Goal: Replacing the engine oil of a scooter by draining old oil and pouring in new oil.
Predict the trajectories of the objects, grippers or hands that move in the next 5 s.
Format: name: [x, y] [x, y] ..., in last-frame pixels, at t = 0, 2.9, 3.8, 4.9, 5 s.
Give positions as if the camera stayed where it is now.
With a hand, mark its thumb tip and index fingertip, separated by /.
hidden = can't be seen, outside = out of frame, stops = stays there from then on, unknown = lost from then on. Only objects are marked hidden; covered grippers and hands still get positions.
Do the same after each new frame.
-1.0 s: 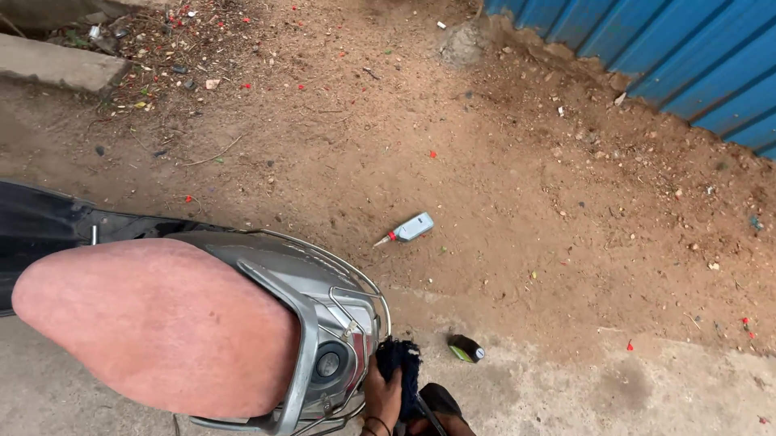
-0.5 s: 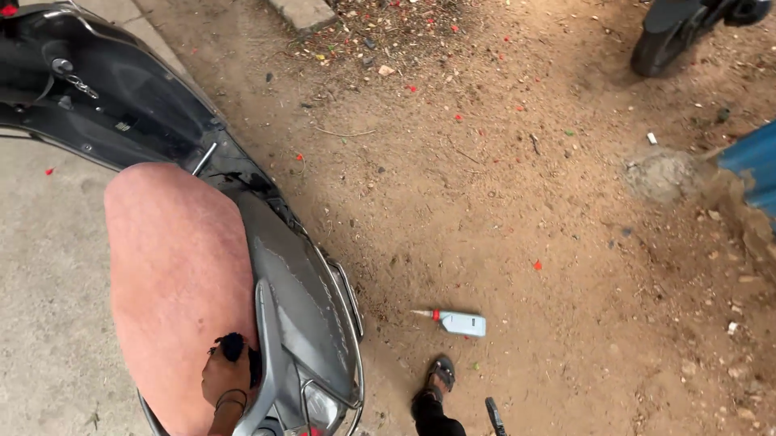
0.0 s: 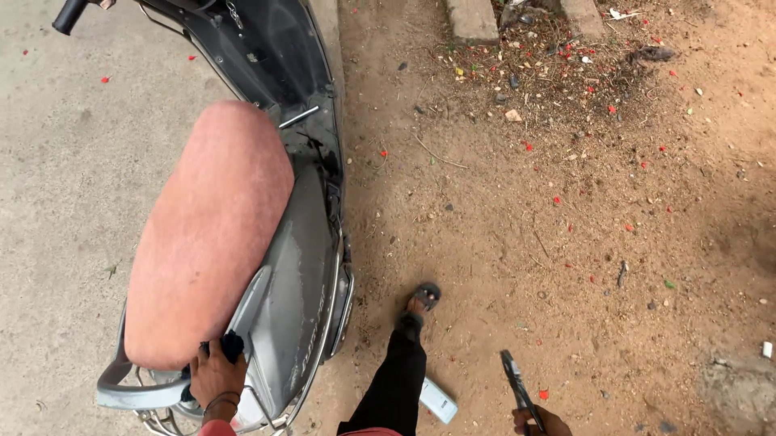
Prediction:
dark blue rag: [226, 349] hidden [374, 287] [381, 286] [383, 283]
black pliers: [520, 388] [351, 279] stops
right hand: [528, 407]/[518, 412] [352, 279]/[357, 289] [354, 279]/[351, 275] [355, 280]/[353, 290] [355, 279]/[355, 290]

